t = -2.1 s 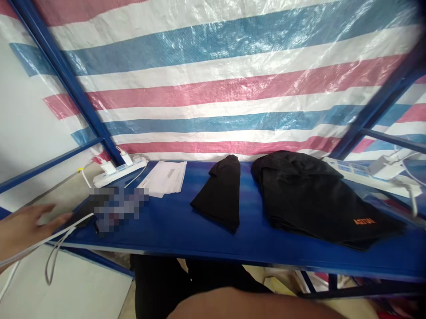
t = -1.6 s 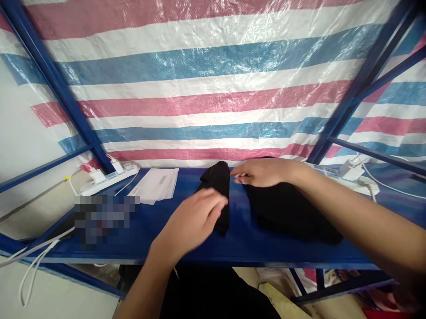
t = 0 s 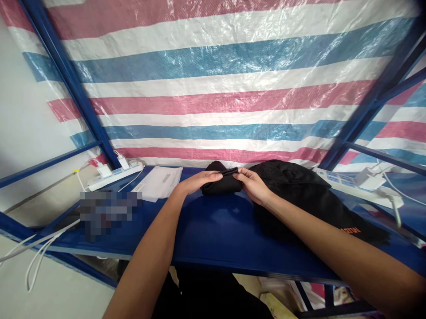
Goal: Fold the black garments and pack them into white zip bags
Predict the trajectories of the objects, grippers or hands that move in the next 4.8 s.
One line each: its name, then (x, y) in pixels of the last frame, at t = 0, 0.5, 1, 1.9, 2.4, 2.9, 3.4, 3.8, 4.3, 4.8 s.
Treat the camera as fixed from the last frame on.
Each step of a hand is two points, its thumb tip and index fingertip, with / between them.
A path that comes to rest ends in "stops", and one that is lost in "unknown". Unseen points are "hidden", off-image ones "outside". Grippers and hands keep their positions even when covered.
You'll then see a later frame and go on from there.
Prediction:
black fabric garment: (221, 182) (222, 173) (223, 179) (226, 179) (226, 181) (226, 180) (225, 192) (224, 192) (222, 194) (227, 217)
left hand: (222, 175)/(228, 176) (217, 174)/(219, 171) (216, 175)/(211, 164) (221, 176)/(223, 170) (223, 183)/(226, 175) (224, 184)/(225, 174) (229, 207)/(225, 189) (225, 203)/(226, 180) (210, 187)/(211, 178) (212, 207)/(217, 196)
right hand: (233, 174)/(234, 175) (232, 173)/(229, 169) (232, 172)/(231, 175) (230, 178)/(232, 177) (226, 181)/(220, 172) (223, 189)/(221, 176) (232, 213)/(216, 183) (229, 210)/(220, 178) (226, 184)/(223, 177) (237, 210)/(236, 205)

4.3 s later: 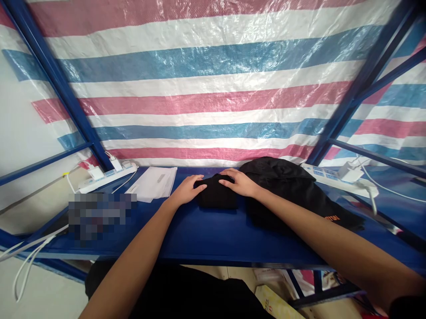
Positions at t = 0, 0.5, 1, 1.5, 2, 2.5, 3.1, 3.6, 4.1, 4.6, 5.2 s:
black fabric garment: (217, 192) (221, 214) (212, 178) (214, 186) (213, 187) (214, 185) (214, 182) (215, 183) (217, 186) (218, 187) (218, 190)
left hand: (205, 185)/(205, 177) (207, 205)/(212, 194) (200, 188)/(203, 182) (203, 198)/(199, 201) (203, 203)/(204, 202) (207, 209)/(202, 198) (204, 188)/(199, 192) (209, 202)/(208, 193) (205, 184)/(203, 187) (202, 188)/(210, 192) (209, 186)/(208, 185)
right hand: (220, 182)/(217, 176) (231, 206)/(229, 202) (229, 184)/(226, 180) (228, 198)/(235, 199) (231, 198)/(226, 198) (233, 207)/(229, 199) (224, 188)/(227, 187) (229, 197)/(226, 192) (226, 187)/(225, 184) (229, 188)/(226, 191) (227, 188)/(225, 183)

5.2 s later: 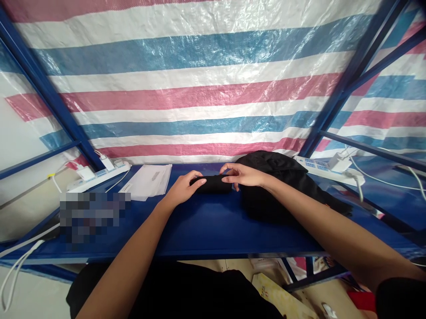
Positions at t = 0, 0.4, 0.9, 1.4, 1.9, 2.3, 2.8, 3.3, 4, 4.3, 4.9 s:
black fabric garment: (214, 184) (214, 187) (212, 181) (208, 180) (210, 173) (210, 175) (208, 173) (206, 175) (209, 182) (211, 184) (216, 173)
frosted white zip bag: (150, 180) (150, 180) (150, 180) (150, 180) (151, 178) (151, 178) (174, 166) (181, 171) (202, 171) stops
left hand: (205, 181)/(204, 180) (204, 182)/(209, 184) (208, 190)/(208, 177) (205, 182)/(202, 172) (163, 171)/(161, 176) (156, 177)/(157, 180) (172, 173)/(173, 167) (194, 183)/(196, 164) (201, 189)/(213, 165) (203, 190)/(215, 164) (202, 189)/(219, 165)
right hand: (222, 182)/(221, 177) (222, 181)/(219, 183) (217, 187)/(212, 175) (213, 189)/(208, 171) (214, 180)/(214, 166) (214, 181)/(213, 168) (214, 179)/(212, 164) (214, 184)/(202, 172) (214, 182)/(204, 182) (213, 183)/(206, 181) (208, 188)/(200, 187)

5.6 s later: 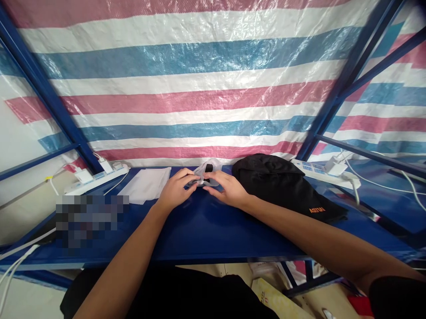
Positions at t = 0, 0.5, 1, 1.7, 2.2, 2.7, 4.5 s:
black fabric garment: (208, 169) (208, 170) (197, 179) (185, 162) (141, 171) (101, 178) (103, 177)
black fabric garment: (282, 186) (282, 186) (282, 186) (282, 186) (282, 186) (282, 186) (209, 188)
frosted white zip bag: (204, 172) (206, 170) (197, 176) (185, 160) (140, 169) (101, 176) (103, 175)
left hand: (198, 183)/(202, 179) (199, 182)/(203, 182) (178, 165)/(176, 167) (162, 164)/(167, 162) (172, 180)/(172, 170) unknown
right hand: (207, 189)/(202, 180) (210, 180)/(206, 179) (221, 168)/(220, 168) (191, 144)/(189, 149) unknown

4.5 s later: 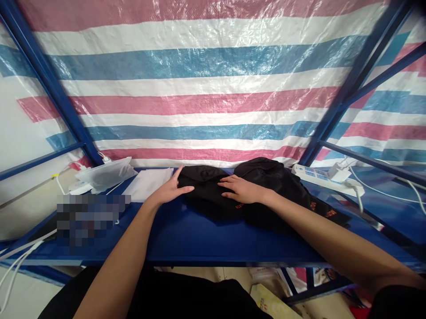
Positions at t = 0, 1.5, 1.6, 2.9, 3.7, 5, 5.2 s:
black fabric garment: (211, 191) (207, 190) (206, 194) (203, 220) (200, 184) (204, 181) (205, 181)
right hand: (223, 194)/(217, 185) (219, 166)/(220, 158) (210, 165)/(211, 157) (204, 173)/(199, 163) (211, 159)/(204, 163) (205, 174)/(202, 167) (205, 172)/(201, 166)

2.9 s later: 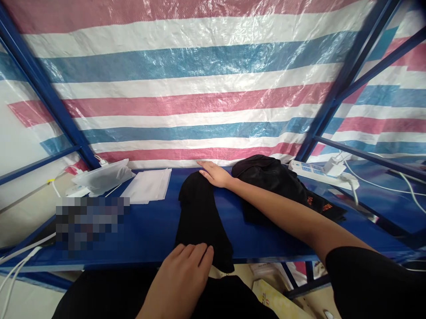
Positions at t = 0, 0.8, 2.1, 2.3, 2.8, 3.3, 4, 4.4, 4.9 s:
black fabric garment: (201, 220) (196, 184) (201, 181) (202, 181) (198, 183) (197, 185) (193, 167) (195, 167) (203, 166)
left hand: (200, 270)/(223, 251) (195, 172)/(194, 171) (206, 184)/(203, 174) (207, 186)/(203, 173) (203, 191)/(202, 170) (195, 197)/(196, 177) (194, 169)/(191, 168) (201, 176)/(193, 169) (163, 170)/(162, 173)
right hand: (201, 173)/(196, 163) (208, 159)/(202, 163) (203, 173)/(200, 167) (202, 171)/(198, 166) (203, 196)/(191, 171) (205, 195)/(195, 176) (202, 162)/(200, 159) (195, 176)/(193, 159) (201, 172)/(204, 157)

